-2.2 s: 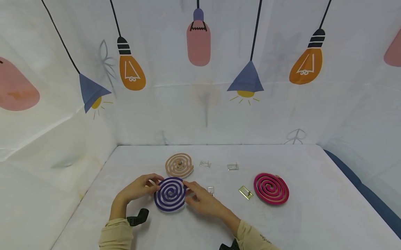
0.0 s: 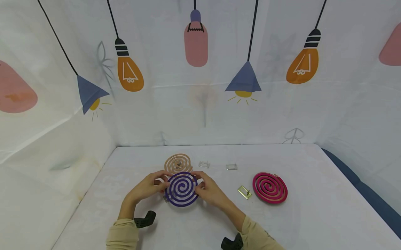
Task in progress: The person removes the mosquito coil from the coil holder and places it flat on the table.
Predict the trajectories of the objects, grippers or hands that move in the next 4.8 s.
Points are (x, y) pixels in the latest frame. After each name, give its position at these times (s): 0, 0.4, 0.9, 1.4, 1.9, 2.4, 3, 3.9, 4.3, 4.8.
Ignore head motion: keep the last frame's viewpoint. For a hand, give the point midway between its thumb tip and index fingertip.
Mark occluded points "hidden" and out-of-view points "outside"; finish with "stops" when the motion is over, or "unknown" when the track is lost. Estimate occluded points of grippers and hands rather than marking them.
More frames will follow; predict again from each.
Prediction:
purple mosquito coil: (182, 189) (185, 188) (188, 187) (193, 186) (197, 185) (202, 184) (208, 183) (220, 183) (226, 183) (233, 183)
left hand: (171, 184) (173, 182) (176, 182) (181, 180) (184, 179) (188, 178) (194, 179) (206, 180) (210, 181) (218, 180)
right hand: (193, 183) (197, 181) (200, 179) (204, 178) (208, 176) (212, 174) (217, 173) (226, 172) (230, 170) (236, 168)

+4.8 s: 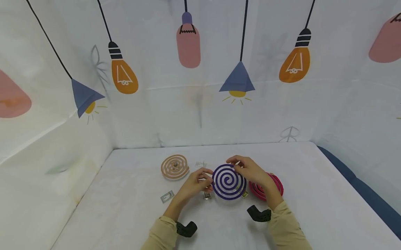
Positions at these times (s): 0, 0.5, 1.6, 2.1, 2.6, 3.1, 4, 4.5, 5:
purple mosquito coil: (229, 182) (237, 180) (253, 179) (257, 181) (259, 181) (261, 182) (264, 183) stops
left hand: (214, 179) (224, 183) (239, 178) (244, 179) (246, 179) (248, 178) (251, 180) stops
right hand: (231, 167) (238, 163) (249, 164) (253, 164) (255, 165) (257, 165) (261, 168) stops

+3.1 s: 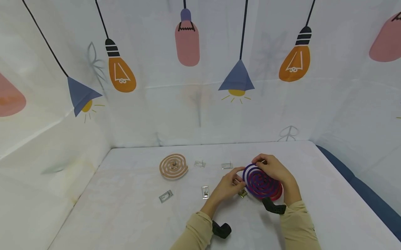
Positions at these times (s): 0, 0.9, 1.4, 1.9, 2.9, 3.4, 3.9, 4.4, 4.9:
left hand: (247, 178) (250, 180) (252, 181) (251, 183) (249, 181) (242, 175) (233, 169) (229, 166) (222, 164)
right hand: (257, 164) (260, 168) (261, 169) (261, 170) (260, 170) (256, 163) (251, 162) (250, 162) (245, 163)

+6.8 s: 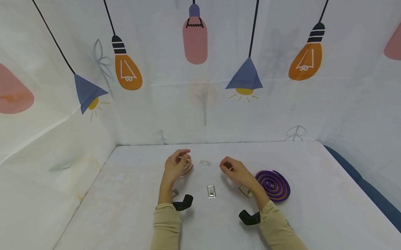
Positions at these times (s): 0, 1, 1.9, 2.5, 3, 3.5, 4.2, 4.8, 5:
left hand: (189, 154) (161, 157) (165, 161) (166, 162) (165, 161) (166, 161) (169, 160) (172, 160) (174, 160)
right hand: (221, 169) (198, 166) (190, 164) (190, 164) (190, 164) (191, 164) (192, 160) (196, 159) (198, 160)

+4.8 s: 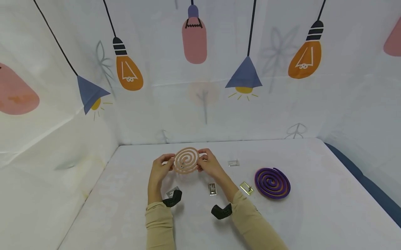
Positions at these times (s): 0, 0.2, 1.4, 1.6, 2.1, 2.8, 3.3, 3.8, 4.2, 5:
tan mosquito coil: (187, 160) (188, 161) (195, 163) (195, 164) (200, 166) (206, 164) (211, 166) (218, 165) (221, 165) (229, 166)
left hand: (174, 158) (175, 158) (183, 160) (185, 160) (189, 160) (195, 157) (201, 159) (207, 160) (210, 160) (217, 162)
right hand: (197, 158) (199, 158) (205, 160) (206, 161) (211, 162) (217, 160) (223, 160) (229, 160) (232, 159) (239, 159)

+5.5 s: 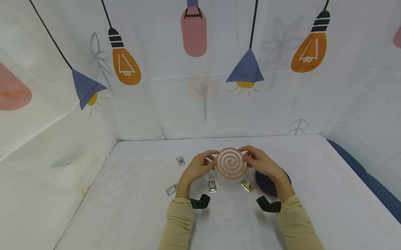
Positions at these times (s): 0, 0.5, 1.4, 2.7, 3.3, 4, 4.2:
tan mosquito coil: (231, 163) (235, 163) (249, 162) (262, 168) (268, 172) (271, 174) (272, 175)
left hand: (219, 158) (223, 159) (236, 161) (248, 168) (254, 172) (257, 175) (258, 176)
right hand: (241, 156) (246, 155) (258, 153) (270, 158) (275, 161) (278, 164) (279, 165)

